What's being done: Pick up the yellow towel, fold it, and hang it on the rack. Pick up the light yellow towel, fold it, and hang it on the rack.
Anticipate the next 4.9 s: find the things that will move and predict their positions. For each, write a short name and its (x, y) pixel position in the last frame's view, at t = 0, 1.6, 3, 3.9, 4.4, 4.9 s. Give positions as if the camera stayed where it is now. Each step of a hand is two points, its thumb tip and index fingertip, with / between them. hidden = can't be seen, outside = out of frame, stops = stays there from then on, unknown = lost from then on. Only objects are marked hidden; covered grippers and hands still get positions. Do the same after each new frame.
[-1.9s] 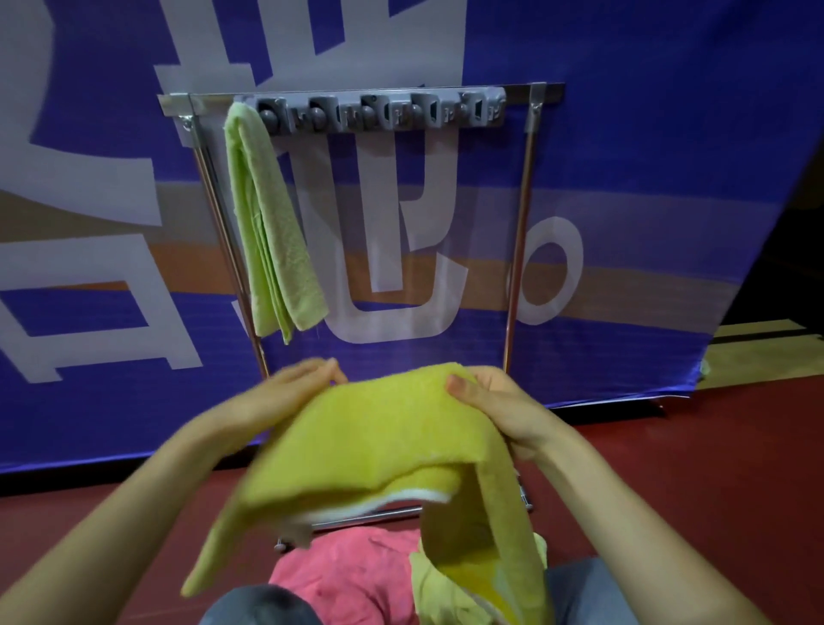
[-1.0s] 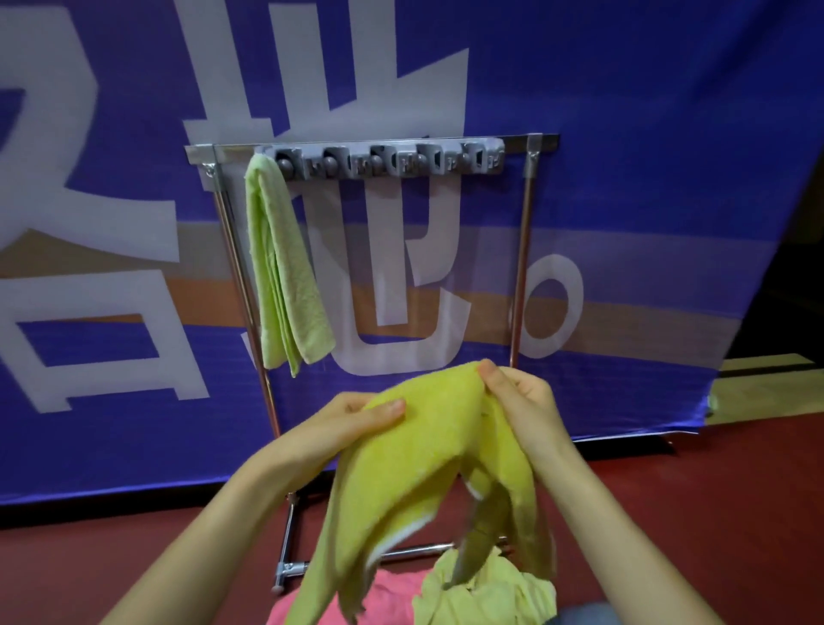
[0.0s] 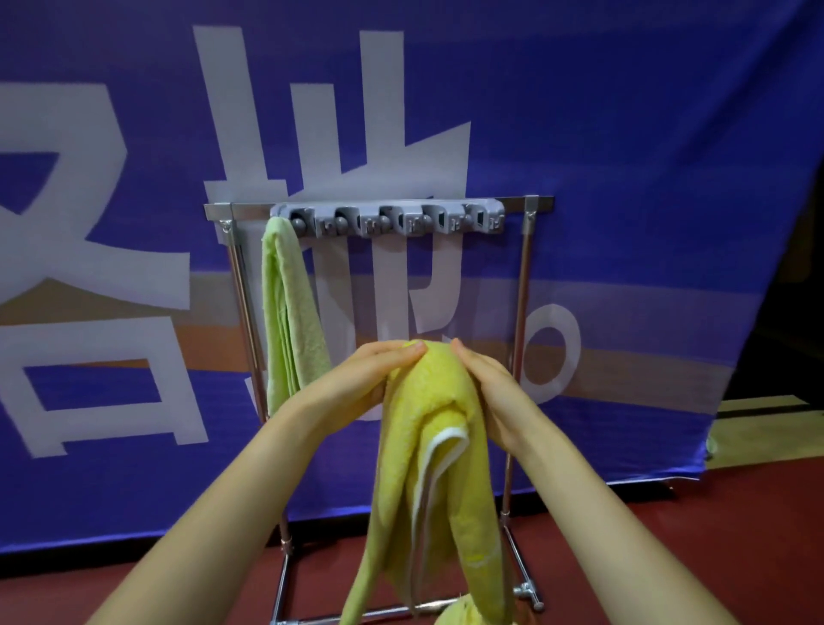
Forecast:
yellow towel with white edge: (431, 470) (326, 217) hidden hidden (341, 357) (341, 357)
light yellow towel with stripes: (461, 613) hidden outside (433, 624) (394, 543) (411, 586)
left hand: (427, 346)/(447, 355) (316, 243)/(340, 246) outside (424, 569)/(423, 556) (417, 496)/(417, 490) (405, 560)/(405, 545)
right hand: (444, 343)/(412, 353) (352, 234)/(337, 244) outside (416, 540)/(404, 545) (413, 474)/(410, 475) (426, 457)/(436, 477)

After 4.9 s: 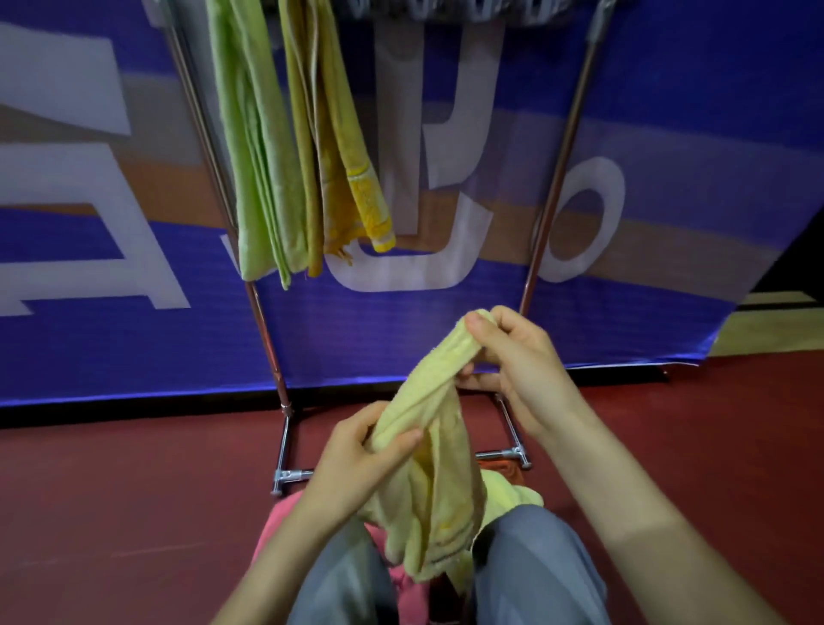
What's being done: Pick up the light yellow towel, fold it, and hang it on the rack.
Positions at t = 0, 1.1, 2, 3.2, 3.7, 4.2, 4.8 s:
light yellow towel with stripes: (427, 457) (464, 585) (437, 582) (440, 609) (456, 577) (461, 590) (460, 557)
left hand: (426, 433)/(423, 417) (424, 519)/(401, 540) (415, 598)/(410, 560) (447, 594)/(481, 516) (386, 541)/(380, 500) (434, 523)/(427, 488) (382, 512)/(368, 494)
right hand: (457, 313)/(471, 338) (552, 385)/(534, 413) (543, 421)/(481, 408) (479, 475)/(466, 467) (630, 447)/(565, 378) (514, 475)/(519, 521) (575, 426)/(570, 433)

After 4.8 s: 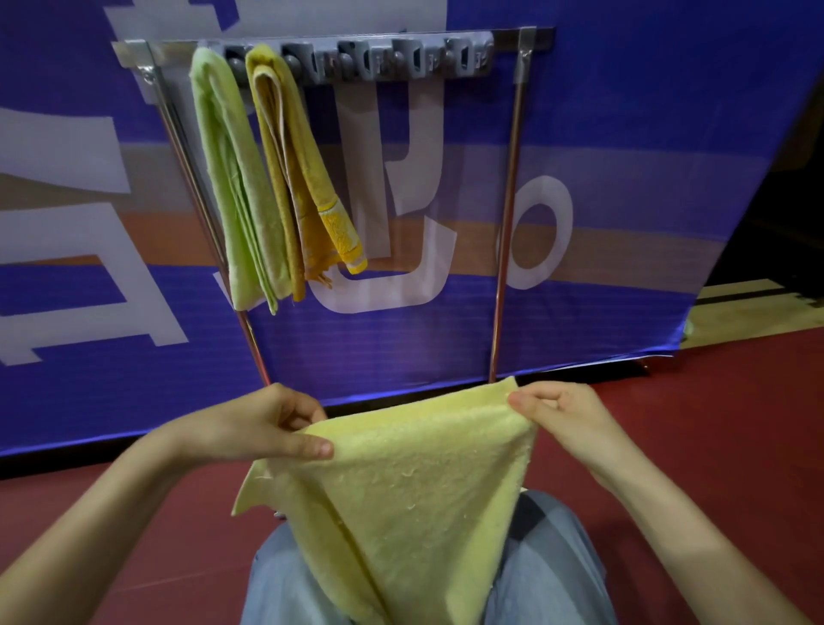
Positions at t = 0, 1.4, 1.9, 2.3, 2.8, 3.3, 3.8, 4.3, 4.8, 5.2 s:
light yellow towel with stripes: (409, 496) (401, 554) (404, 592) (395, 616) (394, 614) (395, 581) (403, 467) (407, 467) (404, 526) (395, 549)
left hand: (340, 453)/(335, 454) (383, 467)/(398, 452) (402, 523)/(409, 509) (383, 550)/(403, 541) (358, 539)/(369, 537) (323, 516)/(340, 514) (296, 357)/(316, 360) (307, 363)/(326, 364) (379, 430)/(386, 413) (400, 449)/(396, 419)
right hand: (504, 396)/(497, 399) (390, 474)/(377, 481) (437, 503)/(395, 508) (413, 506)/(383, 540) (423, 579)/(432, 598) (469, 500)/(470, 507) (467, 336)/(490, 343) (467, 336)/(491, 340) (428, 412)/(444, 420) (453, 416)/(394, 441)

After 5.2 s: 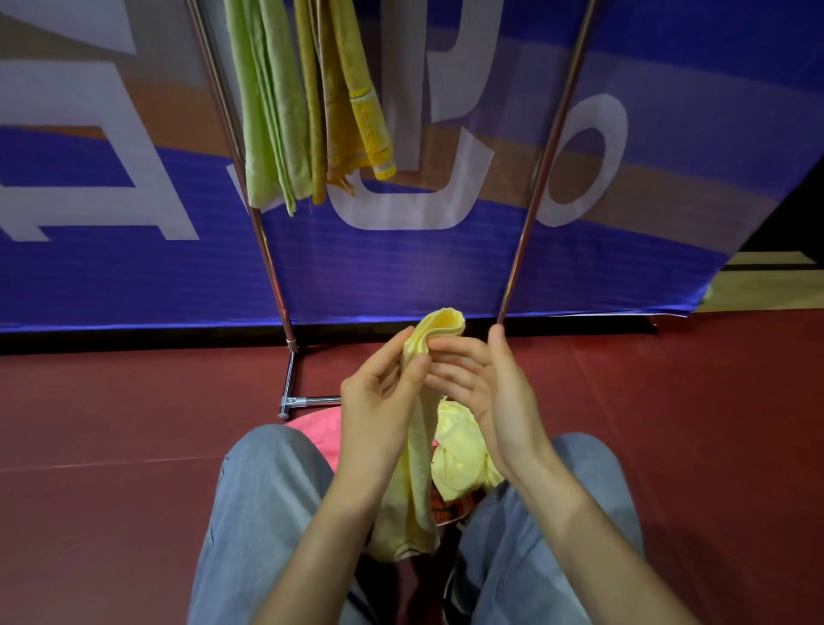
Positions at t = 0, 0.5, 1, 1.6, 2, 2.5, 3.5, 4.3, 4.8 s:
light yellow towel with stripes: (415, 445) (414, 441) (419, 410) (407, 339) (418, 391) (429, 416) (493, 445) (478, 380) (470, 112)
left hand: (427, 354)/(428, 322) (386, 347)/(402, 341) (453, 307)/(433, 253) (409, 170)/(401, 186) (390, 274)/(385, 251) (455, 281)/(449, 323) (472, 326)/(461, 379) (453, 231)/(496, 271) (474, 13)/(474, 119)
right hand: (489, 325)/(422, 345) (438, 370)/(438, 361) (419, 313)/(424, 319) (432, 364)/(424, 350) (409, 357)/(417, 370) (413, 371)/(421, 378) (468, 353)/(453, 375) (514, 238)/(442, 260) (477, 80)/(459, 99)

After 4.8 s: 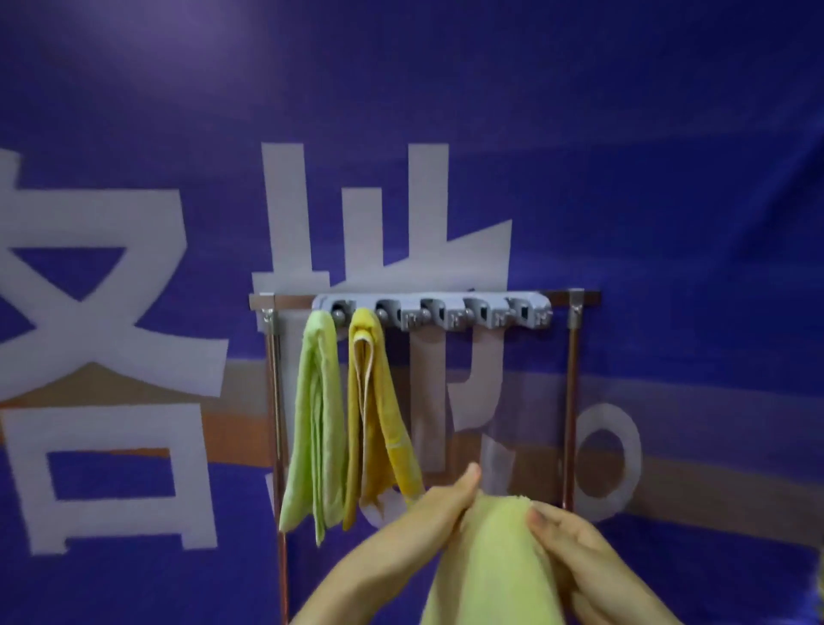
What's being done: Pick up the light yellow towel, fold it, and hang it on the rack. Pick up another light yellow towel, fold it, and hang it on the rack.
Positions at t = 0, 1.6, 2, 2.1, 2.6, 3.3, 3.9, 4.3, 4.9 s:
light yellow towel with stripes: (496, 567) hidden (424, 467) stops
right hand: (497, 529)/(482, 519) (453, 377)/(436, 371) (466, 617)/(459, 617) outside outside outside outside outside outside

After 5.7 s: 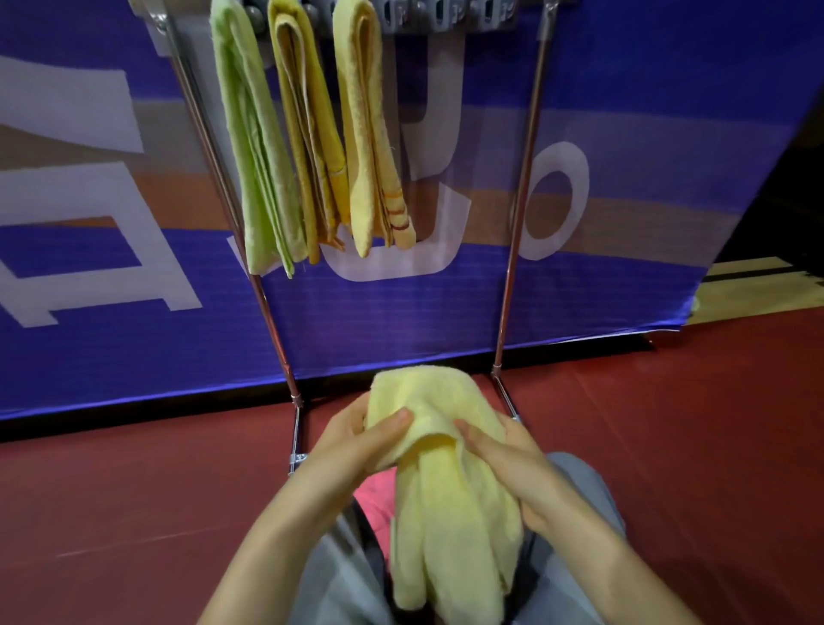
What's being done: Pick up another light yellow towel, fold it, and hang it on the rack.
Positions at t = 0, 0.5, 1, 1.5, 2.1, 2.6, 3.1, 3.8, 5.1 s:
light yellow towel with label: (448, 483) (473, 486) (467, 504) (436, 498) (412, 471) (432, 488) (442, 506) (443, 517) (445, 360)
left hand: (420, 417)/(424, 386) (422, 442)/(428, 372) (399, 406)/(400, 420) (420, 390)/(403, 437) (284, 321)/(269, 384) (376, 407)/(376, 416) (454, 461)/(440, 423) (436, 474)/(447, 469) (349, 252)/(356, 262)
right hand: (446, 421)/(443, 416) (465, 401)/(452, 410) (441, 421)/(424, 430) (401, 431)/(412, 451) (478, 448)/(505, 465) (476, 400)/(478, 426) (445, 421)/(427, 423) (463, 449)/(443, 468) (508, 221)/(533, 216)

